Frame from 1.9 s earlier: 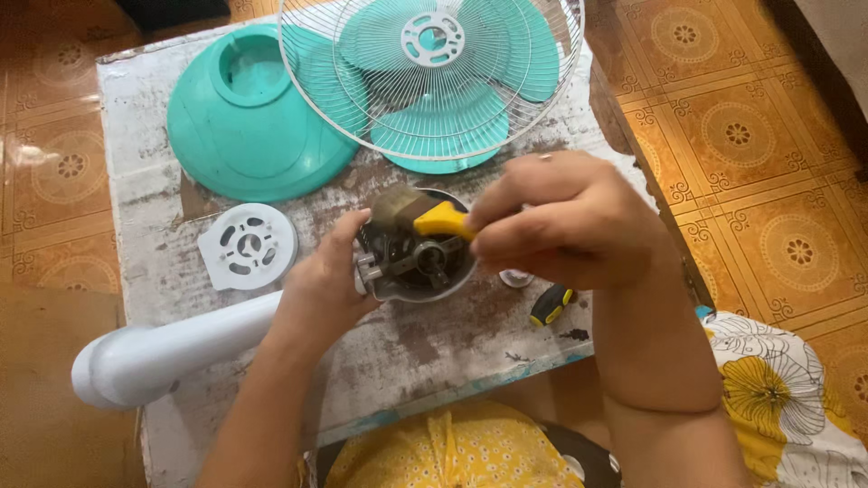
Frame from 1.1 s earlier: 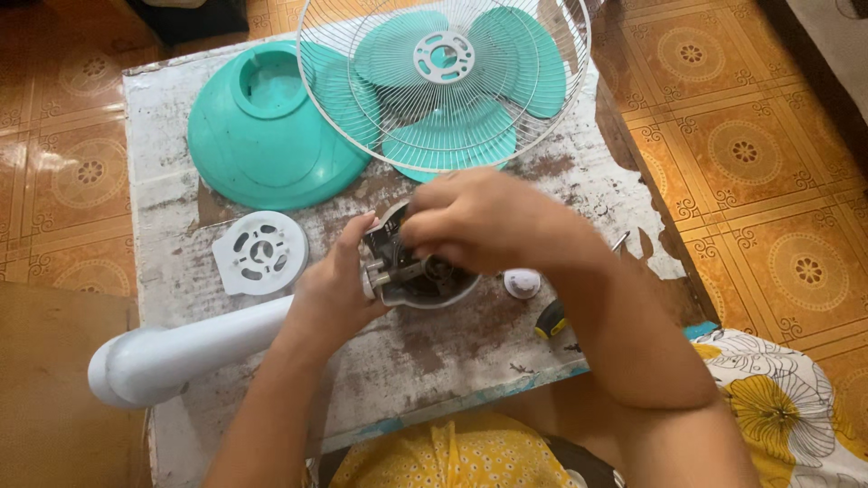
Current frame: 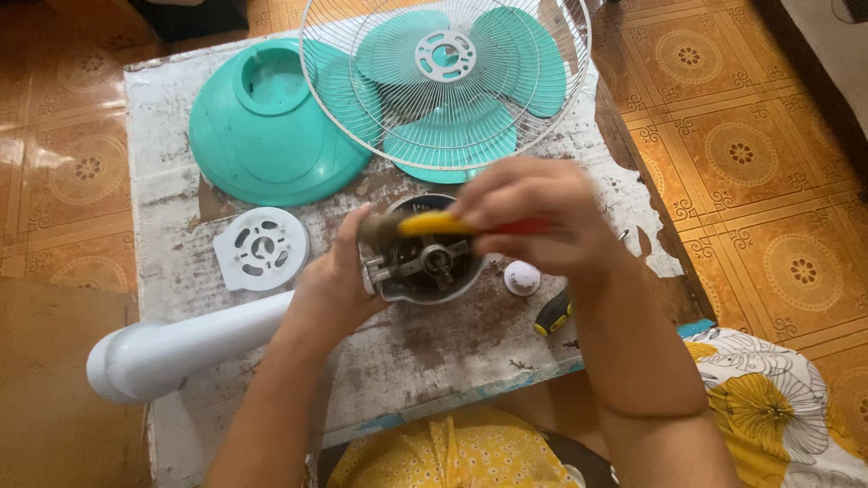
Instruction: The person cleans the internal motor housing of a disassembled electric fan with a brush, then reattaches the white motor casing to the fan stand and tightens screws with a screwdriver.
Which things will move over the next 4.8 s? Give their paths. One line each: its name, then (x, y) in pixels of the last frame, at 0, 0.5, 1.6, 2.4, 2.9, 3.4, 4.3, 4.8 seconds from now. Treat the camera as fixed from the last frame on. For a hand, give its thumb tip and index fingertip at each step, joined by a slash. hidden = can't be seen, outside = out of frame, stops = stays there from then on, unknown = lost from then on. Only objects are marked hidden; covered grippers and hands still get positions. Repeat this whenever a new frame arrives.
yellow and red paintbrush: (445, 224) hidden (443, 326) (521, 242) (519, 279) (493, 230) (418, 203) (458, 187)
right hand: (466, 254)/(466, 229) (426, 335)/(450, 335) (463, 368)/(479, 354) (526, 265)/(550, 256) (536, 278)/(558, 271) (492, 246)/(509, 238) (435, 221)/(425, 203) (478, 183)/(477, 159)

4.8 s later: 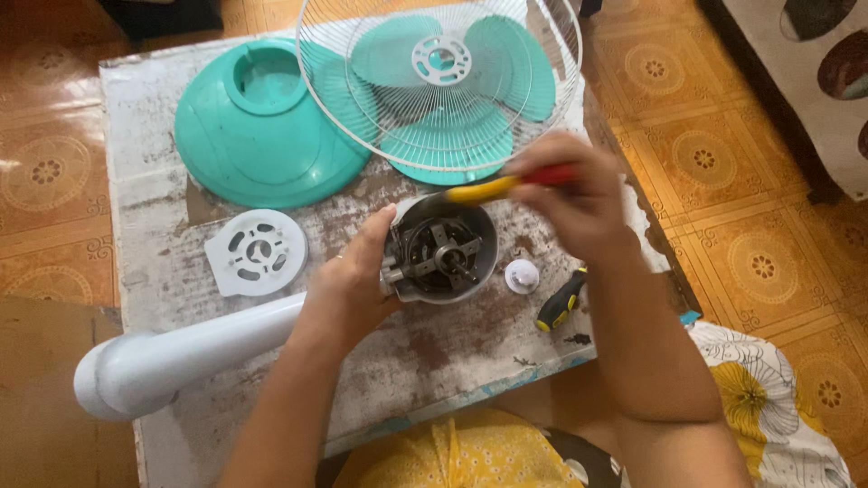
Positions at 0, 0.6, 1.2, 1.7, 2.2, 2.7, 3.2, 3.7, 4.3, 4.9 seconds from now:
yellow and red paintbrush: (486, 191) (558, 262) (463, 356) (589, 305) (588, 308) (510, 331) (472, 326) (480, 333) (456, 280) (542, 232)
left hand: (410, 293)/(386, 208) (402, 295)/(389, 207) (409, 292)/(392, 205) (412, 297)/(388, 203) (410, 297)/(387, 208) (410, 299)/(395, 218) (409, 297)/(392, 219) (409, 300)/(394, 227) (410, 299)/(387, 216) (410, 297)/(387, 215)
right hand: (505, 188)/(505, 164) (589, 247)/(603, 244) (484, 394)/(510, 383) (598, 331)/(615, 328) (599, 333)/(611, 327) (534, 376)/(553, 376) (474, 400)/(505, 382) (489, 378)/(524, 378) (462, 308)/(491, 290) (507, 216)/(523, 222)

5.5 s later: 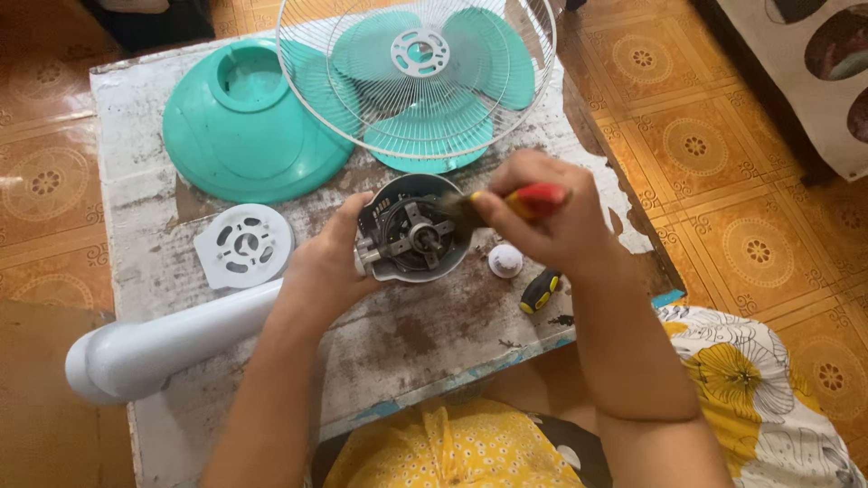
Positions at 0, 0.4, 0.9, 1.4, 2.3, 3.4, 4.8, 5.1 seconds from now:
yellow and red paintbrush: (502, 203) (463, 181) (444, 198) (517, 214) (507, 196) stops
left hand: (393, 280)/(365, 195) (392, 273)/(364, 196) (389, 274)/(364, 191) (386, 279)/(368, 193) (397, 268)/(370, 175) (380, 245)/(357, 212) (363, 315)/(322, 256) (357, 314)/(319, 258)
right hand: (472, 198)/(487, 198) (459, 219)/(462, 204) (446, 225)/(461, 210) (516, 178)/(522, 179) (508, 214)/(489, 193) (456, 302)/(466, 238) (462, 329)/(457, 316) (491, 298)/(488, 291)

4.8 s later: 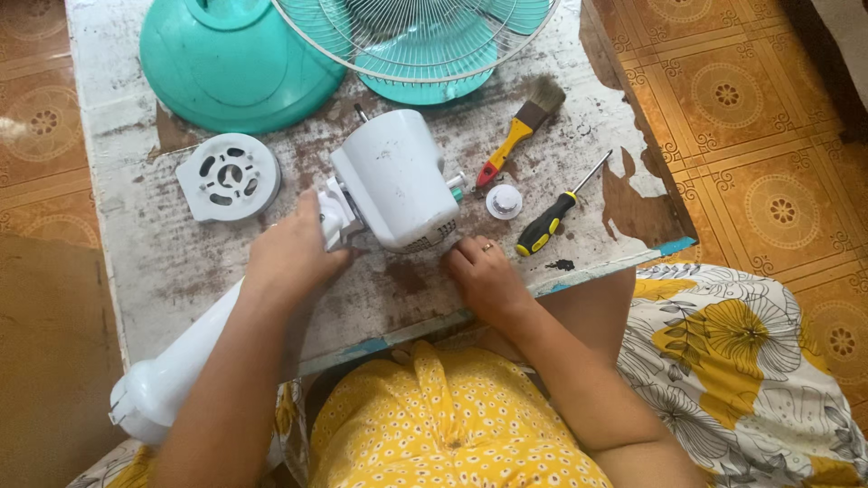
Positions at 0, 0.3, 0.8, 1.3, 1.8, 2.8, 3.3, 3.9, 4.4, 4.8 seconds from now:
white fan motor housing with stand pole: (396, 180) (396, 176) (397, 173) (408, 190) (412, 202) (409, 212) (378, 178) stops
left hand: (348, 255)/(305, 192) (342, 253)/(302, 194) (338, 247)/(302, 186) (339, 263)/(320, 191) (343, 268)/(329, 202) (404, 167)/(399, 147) (354, 128)/(359, 129) (361, 131)/(358, 132) (351, 133)/(350, 132) (353, 128)/(352, 129)
right hand: (454, 274)/(448, 260) (484, 242)/(481, 234) (454, 221)/(470, 167) (464, 212)/(464, 168) (464, 237)/(470, 186) (452, 276)/(466, 218) (417, 241)/(445, 192) (386, 255)/(443, 192) (425, 245)/(453, 190) (449, 242)/(455, 235)

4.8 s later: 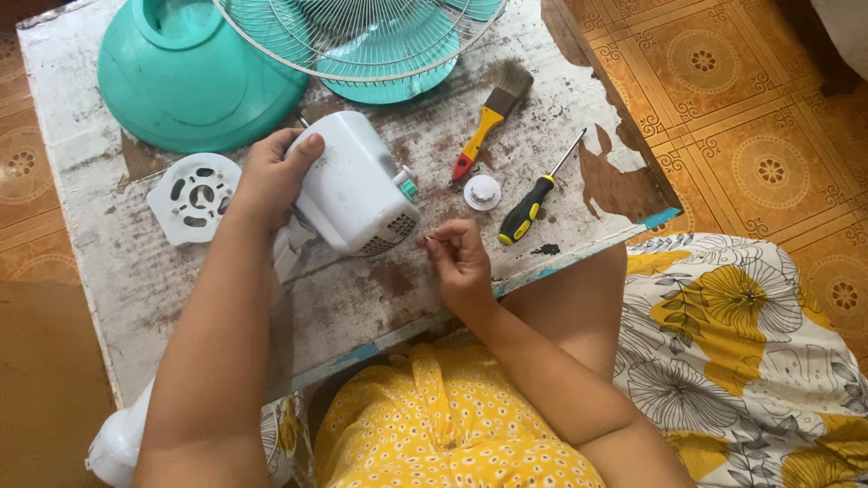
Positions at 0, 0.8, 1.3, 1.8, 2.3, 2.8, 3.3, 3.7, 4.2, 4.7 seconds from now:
white fan motor housing with stand pole: (354, 184) (341, 182) (345, 188) (357, 201) (365, 218) stops
small metal screw: (426, 239) (396, 231) (389, 232) (418, 246) hidden hidden hidden hidden hidden hidden
left hand: (319, 138)/(320, 139) (296, 122)/(320, 136) (300, 124)/(326, 141) (308, 142)/(326, 149) (332, 166)/(343, 162) (330, 166)/(340, 165) (330, 164)/(340, 165) (333, 165)/(341, 163) stops
right hand: (430, 244)/(436, 236) (404, 243)/(403, 229) (399, 239)/(397, 227) (426, 252)/(417, 243) (427, 304)/(424, 297) (408, 321)/(405, 313) (424, 301)/(423, 299) (420, 294)/(427, 286) (405, 305)/(423, 302) (393, 291)/(415, 295)

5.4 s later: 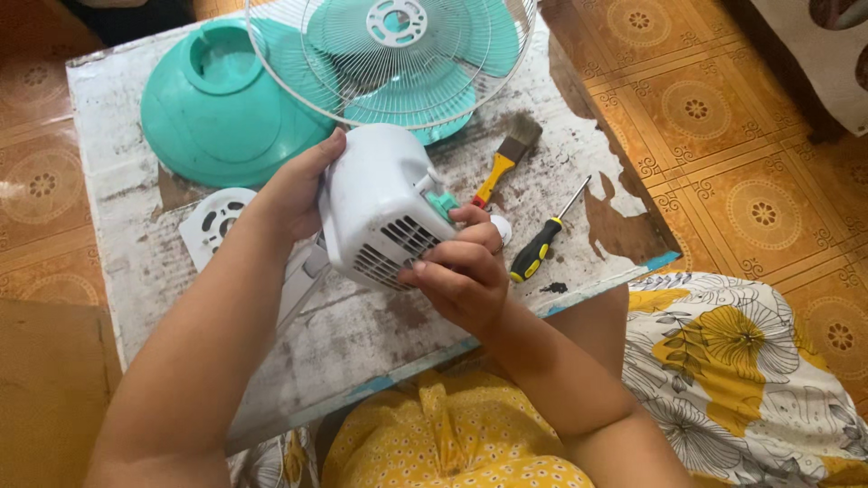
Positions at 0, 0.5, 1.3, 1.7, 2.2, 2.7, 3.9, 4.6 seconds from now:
white fan motor housing with stand pole: (387, 206) (383, 177) (402, 225) (394, 222) (396, 220) (400, 218) (372, 175) (390, 169)
left hand: (341, 131)/(374, 139) (336, 128)/(387, 130) (348, 193)/(409, 186) (333, 199)/(403, 183) (334, 208)/(364, 172) (350, 228)/(358, 171) (383, 315)/(349, 243) (368, 270)/(364, 236)
right hand: (399, 277)/(421, 278) (394, 193)/(407, 175) (405, 269)/(419, 245) (409, 263)/(417, 235) (395, 292)/(424, 213) (404, 292)/(437, 205) (363, 249)/(392, 140) (399, 236)/(433, 134)

